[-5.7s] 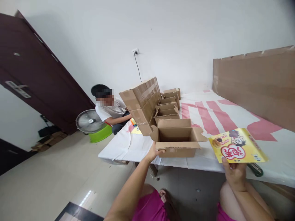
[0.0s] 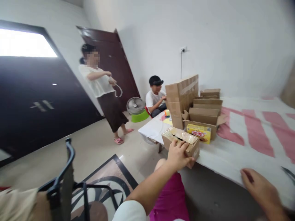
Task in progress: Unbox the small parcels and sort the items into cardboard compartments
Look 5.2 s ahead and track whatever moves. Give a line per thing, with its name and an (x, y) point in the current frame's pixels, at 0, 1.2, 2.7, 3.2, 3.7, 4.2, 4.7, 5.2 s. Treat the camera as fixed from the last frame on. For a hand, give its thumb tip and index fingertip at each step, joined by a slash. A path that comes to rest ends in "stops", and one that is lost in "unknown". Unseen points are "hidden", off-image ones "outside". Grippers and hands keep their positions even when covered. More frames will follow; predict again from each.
small taped cardboard parcel: (181, 144) (220, 153) (212, 149) (215, 150) (215, 150) (215, 150) (215, 150) (212, 148)
green utility knife: (290, 174) (290, 174) (213, 138) (218, 138) (227, 140) (221, 140) (250, 142) (279, 166)
left hand: (193, 160)/(189, 143) (198, 138)/(199, 138) (196, 139)/(200, 138) (197, 139)/(202, 140) (197, 139)/(202, 141) (197, 140)/(202, 142) (197, 139)/(202, 141) (202, 141)/(202, 138)

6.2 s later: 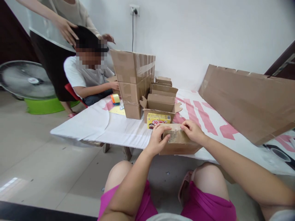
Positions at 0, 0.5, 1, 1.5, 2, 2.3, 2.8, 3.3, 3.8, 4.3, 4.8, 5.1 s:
small taped cardboard parcel: (179, 139) (179, 139) (179, 140) (180, 140) (190, 147) (192, 149) stops
left hand: (169, 134)/(171, 130) (169, 132)/(171, 130) (169, 133)/(171, 130) (169, 133)/(171, 131) (175, 138)/(178, 135) (177, 139)/(180, 136) (176, 139)/(179, 138) (176, 138)/(179, 136) (177, 137)/(179, 135) (177, 137)/(179, 136) (177, 139)/(180, 138) (178, 141)/(182, 141)
right hand: (181, 126)/(183, 129) (188, 128)/(188, 129) (181, 129)/(181, 126) (186, 134)/(186, 136) (206, 137)/(207, 137) (208, 140)/(209, 141) (213, 136)/(214, 136) (239, 154)/(240, 153) (236, 162)/(233, 161) (239, 163)/(236, 161) (209, 143)/(203, 139) (196, 141)/(192, 139)

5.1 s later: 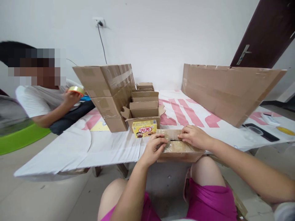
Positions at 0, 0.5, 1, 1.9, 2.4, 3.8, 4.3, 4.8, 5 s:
left hand: (164, 144)/(168, 143) (165, 143)/(164, 134) (166, 142)/(162, 138) (160, 144)/(162, 146) (167, 158)/(169, 150) (167, 153)/(158, 129) (167, 153)/(150, 127) (165, 155)/(160, 132) (165, 157)/(159, 132)
right hand: (183, 139)/(179, 138) (182, 133)/(179, 133) (173, 137)/(170, 135) (175, 151)/(174, 148) (182, 156)/(178, 152) (175, 141)/(171, 133) (164, 148)/(158, 136) (163, 151)/(157, 140) (178, 145)/(176, 141)

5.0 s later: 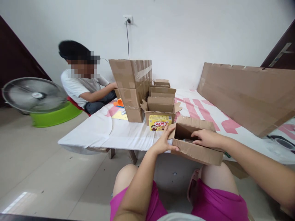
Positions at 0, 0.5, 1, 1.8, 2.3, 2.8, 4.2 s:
small taped cardboard parcel: (197, 142) (199, 145) (173, 133) (160, 130) stops
red snack packet: (188, 141) (192, 144) (213, 107) (199, 144) (199, 144) (202, 146) (196, 157)
left hand: (180, 152)/(175, 127) (182, 152)/(171, 124) (159, 144)/(146, 118) (141, 145)/(133, 143) (188, 153)/(186, 137) (192, 150)/(195, 147) (188, 154)/(187, 156)
right hand: (193, 143)/(191, 139) (197, 146)/(203, 151) (223, 110)/(216, 115) (218, 152)/(215, 151) (219, 153)/(211, 157) (214, 153)/(210, 155) (198, 162)/(200, 151)

